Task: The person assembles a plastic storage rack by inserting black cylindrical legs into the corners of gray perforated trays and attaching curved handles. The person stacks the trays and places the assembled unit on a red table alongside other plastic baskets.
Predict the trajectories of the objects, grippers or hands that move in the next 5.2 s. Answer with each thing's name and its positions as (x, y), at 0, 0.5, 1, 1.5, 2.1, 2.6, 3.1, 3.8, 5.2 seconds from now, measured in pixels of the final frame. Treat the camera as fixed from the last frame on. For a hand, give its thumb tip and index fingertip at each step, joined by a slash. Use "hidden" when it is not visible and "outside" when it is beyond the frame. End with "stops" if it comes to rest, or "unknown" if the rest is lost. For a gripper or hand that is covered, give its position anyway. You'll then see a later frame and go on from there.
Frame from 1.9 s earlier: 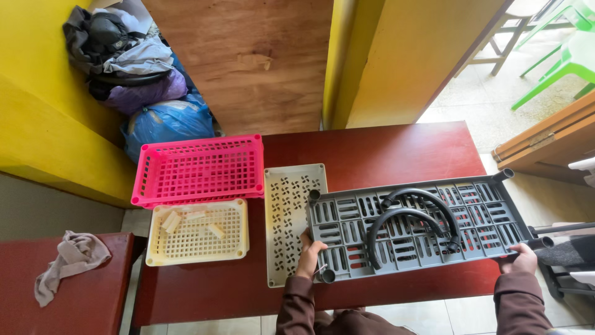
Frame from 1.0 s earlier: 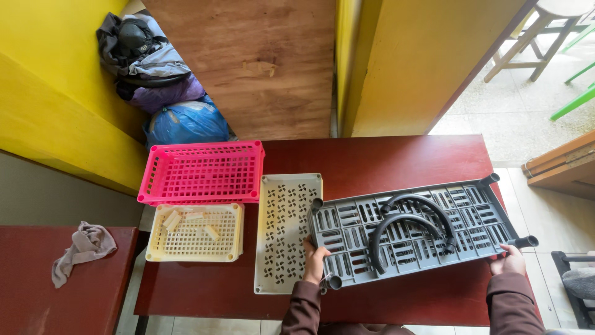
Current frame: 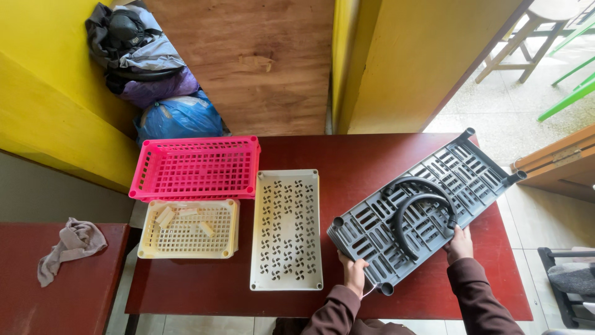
stack of gray perforated trays with black curved handles: (423, 210) (423, 203) (421, 203) (411, 208) (422, 215) (438, 213) (448, 212) (379, 150) (379, 150)
white tray with pinwheel perforations: (287, 229) (287, 229) (287, 229) (287, 229) (287, 229) (287, 229) (287, 229) (314, 222) (376, 209)
left hand: (364, 263)/(339, 247) (360, 260)/(344, 240) (351, 227)/(346, 204) (349, 244)/(349, 241) (393, 267)/(387, 260) (409, 268)/(403, 262) (389, 247)/(383, 224) (291, 253)/(281, 231) (311, 227)/(294, 211)
right hand: (456, 220)/(462, 208) (450, 219)/(450, 208) (415, 243)/(440, 217) (424, 242)/(436, 209) (457, 243)/(466, 224) (478, 247)/(482, 234) (488, 235)/(498, 216) (345, 256)/(345, 229) (346, 232)/(348, 209)

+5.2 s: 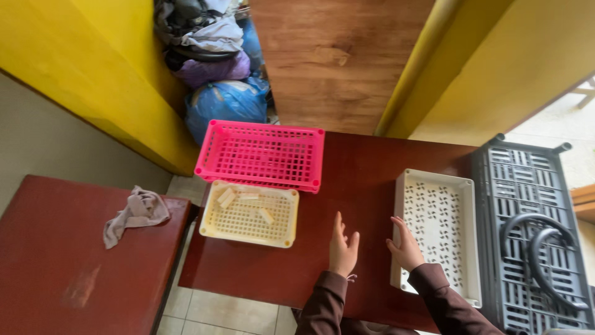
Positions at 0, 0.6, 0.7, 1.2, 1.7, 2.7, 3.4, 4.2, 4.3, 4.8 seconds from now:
cream lattice basket holding short pegs: (249, 214) (225, 203) (225, 205) (226, 212) (221, 223) outside outside outside outside outside
left hand: (355, 234)/(337, 214) (225, 228)/(210, 219) (227, 230)/(215, 223) (236, 239)/(230, 226) (238, 257)/(231, 237) outside/(218, 324) outside outside outside outside
right hand: (389, 242)/(393, 218) (301, 233)/(311, 220) (297, 236)/(305, 221) (306, 240)/(309, 223) (311, 240)/(309, 225) (303, 245)/(290, 230) outside outside outside outside

